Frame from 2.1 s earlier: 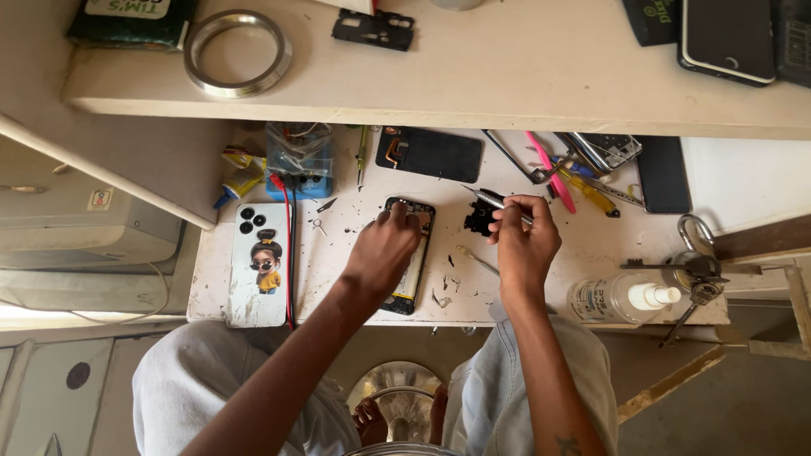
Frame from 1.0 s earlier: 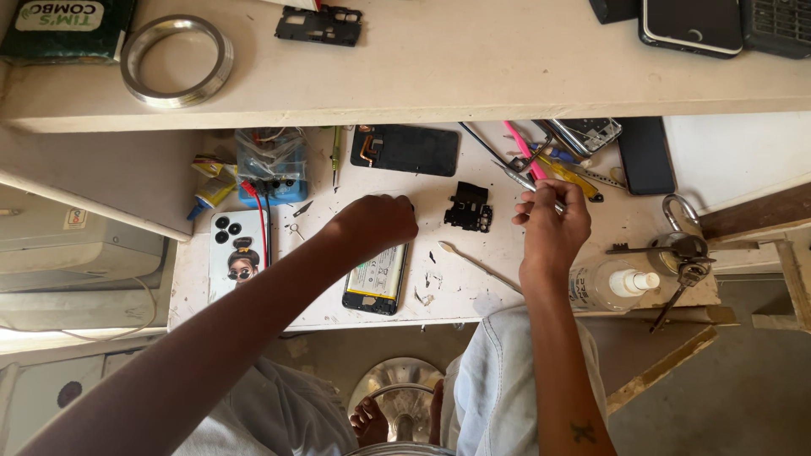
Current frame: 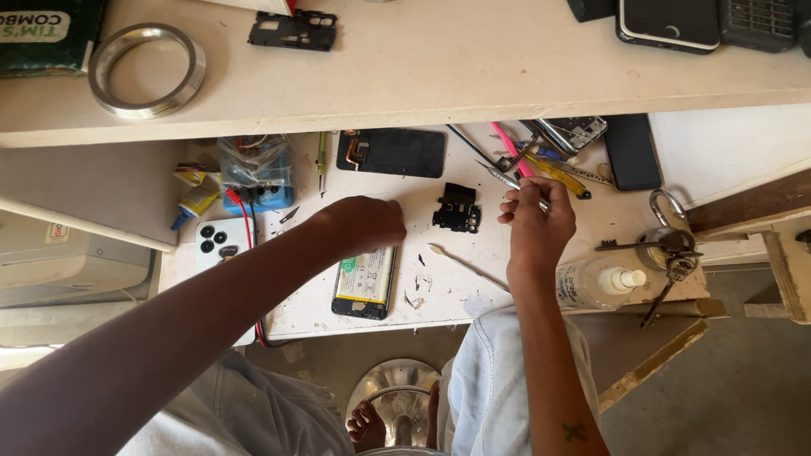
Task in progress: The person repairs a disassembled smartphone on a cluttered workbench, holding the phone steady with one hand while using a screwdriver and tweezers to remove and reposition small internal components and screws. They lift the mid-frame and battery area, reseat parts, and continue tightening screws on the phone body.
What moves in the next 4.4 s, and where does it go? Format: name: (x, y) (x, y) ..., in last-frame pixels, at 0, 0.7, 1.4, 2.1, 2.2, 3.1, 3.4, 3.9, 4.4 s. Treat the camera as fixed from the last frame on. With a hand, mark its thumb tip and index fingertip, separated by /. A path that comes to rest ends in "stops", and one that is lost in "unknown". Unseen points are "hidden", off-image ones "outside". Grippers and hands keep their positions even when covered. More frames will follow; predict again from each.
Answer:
silver precision screwdriver: (517, 186) (515, 187) (514, 187) (512, 188) (514, 188) (498, 186) (496, 182) (510, 176) (515, 178)
left hand: (371, 245)/(376, 241) (369, 246)/(375, 236) (383, 250)/(381, 230) (404, 226)/(393, 224) (403, 218)/(394, 211) (354, 341)/(336, 313) (369, 343)/(328, 301) (366, 342)/(337, 301) (405, 276)/(354, 235)
right hand: (526, 185)/(521, 182) (523, 184)/(519, 182) (524, 186)/(518, 183) (521, 186)/(517, 184) (523, 186)/(517, 184) (508, 183)/(503, 184) (508, 180)/(504, 180) (527, 183)/(521, 180) (532, 182)/(524, 179)

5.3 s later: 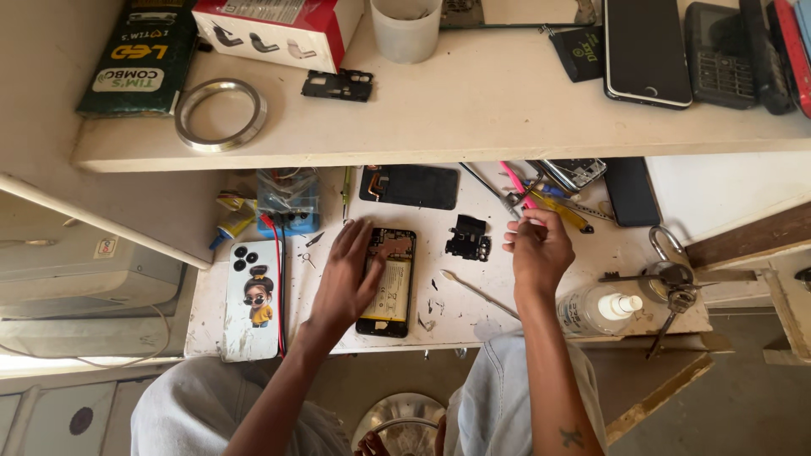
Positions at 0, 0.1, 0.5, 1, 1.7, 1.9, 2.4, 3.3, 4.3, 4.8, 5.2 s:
silver precision screwdriver: (517, 217) (517, 217) (535, 224) (522, 234) hidden hidden hidden (534, 247) stops
black plastic motherboard cover: (469, 238) (469, 238) (469, 238) (469, 238) (466, 235) (468, 235) (477, 236) (502, 230) stops
left hand: (385, 253)/(368, 222) (378, 271)/(367, 238) (380, 312)/(367, 261) (382, 310)/(371, 260) (384, 310)/(372, 260) (383, 311)/(370, 261) (381, 306)/(363, 259) (380, 306)/(366, 262) (381, 309)/(366, 268) (380, 310)/(366, 267) (388, 329)/(363, 264)
right hand: (523, 222)/(523, 215) (520, 227)/(521, 216) (536, 234)/(541, 229) (524, 243)/(537, 241) (467, 249)/(476, 217) (468, 250)/(480, 219) (486, 233)/(496, 233) (437, 252)/(428, 226) (396, 275)/(376, 253) (426, 249)/(412, 233) (450, 243)/(444, 229)

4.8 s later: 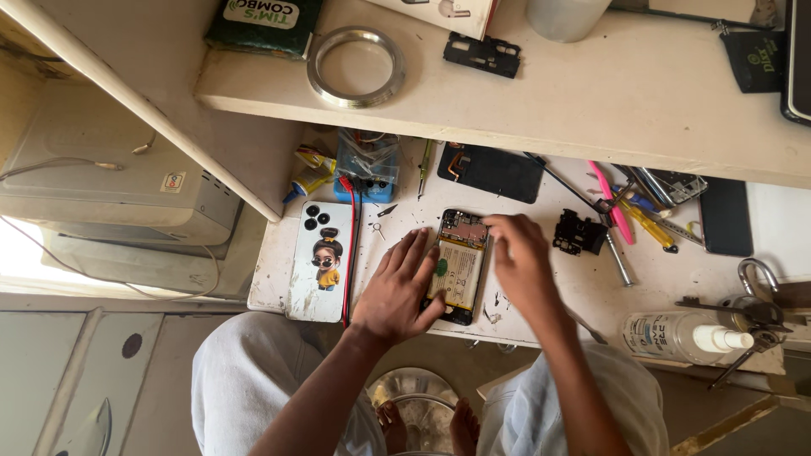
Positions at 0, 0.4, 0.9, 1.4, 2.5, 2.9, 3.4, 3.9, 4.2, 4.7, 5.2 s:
black plastic motherboard cover: (579, 233) (579, 233) (570, 233) (567, 232) (562, 236) (556, 238) (466, 236) stops
left hand: (441, 293)/(431, 247) (444, 312)/(427, 243) (442, 311)/(429, 245) (446, 308)/(428, 245) (446, 306)/(428, 245) (447, 308)/(429, 246) stops
right hand: (497, 240)/(487, 221) (523, 237)/(520, 221) (554, 236)/(561, 225) (546, 252)/(577, 224) (547, 250)/(579, 217) (573, 235)/(579, 231) (481, 244)/(484, 243) (474, 244)/(482, 247) (472, 243)/(489, 237) (459, 251)/(464, 228) (455, 266)/(456, 234)

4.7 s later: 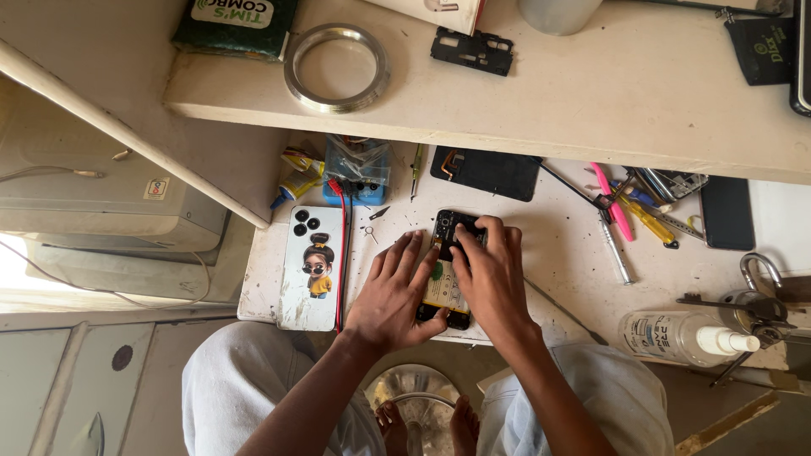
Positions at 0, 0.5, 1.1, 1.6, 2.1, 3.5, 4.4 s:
silver precision screwdriver: (616, 252) (616, 252) (616, 252) (616, 252) (616, 252) (616, 252) (599, 246)
left hand: (449, 314)/(429, 246) (448, 313)/(430, 247) (448, 310)/(432, 239) (452, 297)/(433, 230) (453, 298)/(432, 234) (448, 292)/(431, 231) (443, 293)/(430, 232)
right hand: (455, 252)/(460, 228) (451, 267)/(452, 234) (451, 270)/(451, 234) (455, 267)/(451, 231) (452, 270)/(450, 234) (473, 260)/(474, 243) (589, 255)/(598, 241)

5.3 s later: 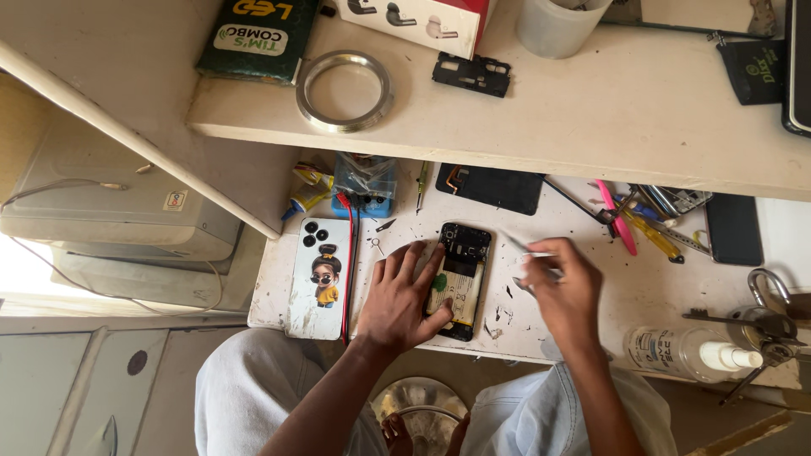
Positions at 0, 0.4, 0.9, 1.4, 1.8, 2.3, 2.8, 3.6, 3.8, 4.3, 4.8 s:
silver precision screwdriver: (535, 256) (564, 249) (547, 253) stops
left hand: (451, 303)/(434, 243) (448, 304)/(434, 245) (450, 305)/(435, 243) (452, 304)/(448, 248) (453, 305)/(449, 249) (453, 306)/(450, 249) (453, 305)/(442, 245) stops
right hand: (527, 261)/(532, 250) (565, 258)/(575, 255) (504, 251)/(505, 245) (499, 248)/(507, 245) (476, 264)/(476, 250) (463, 279)/(467, 255) (464, 270)/(468, 253) (466, 266)/(475, 261) (467, 263)/(476, 258) (467, 270)/(473, 260) (469, 262)/(477, 256)

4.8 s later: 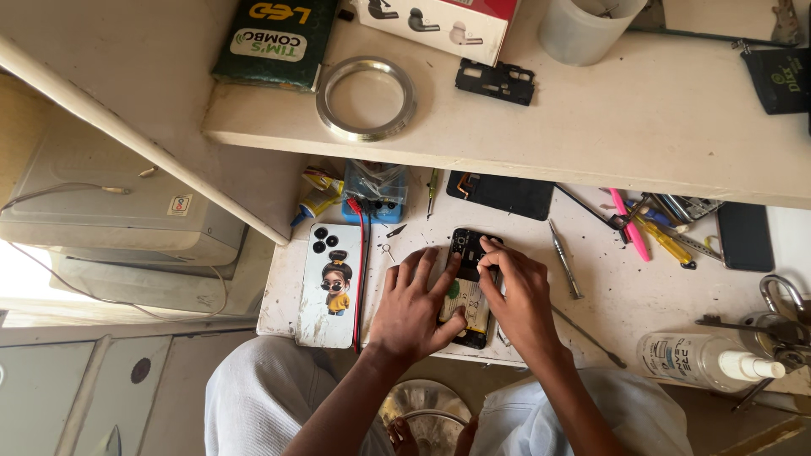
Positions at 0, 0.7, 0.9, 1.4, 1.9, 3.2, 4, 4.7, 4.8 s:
silver precision screwdriver: (564, 262) (564, 262) (564, 262) (564, 262) (564, 262) (557, 248) (523, 257) (503, 261) (502, 261)
left hand: (465, 313)/(453, 253) (479, 295)/(466, 241) stops
right hand: (480, 268)/(489, 262) (481, 263)/(487, 258) (485, 263)/(489, 255) (489, 254)/(493, 246) (482, 263)/(480, 253) (566, 253)/(580, 239) (534, 262)/(537, 252) (515, 270)/(518, 258) (514, 271)/(517, 258)

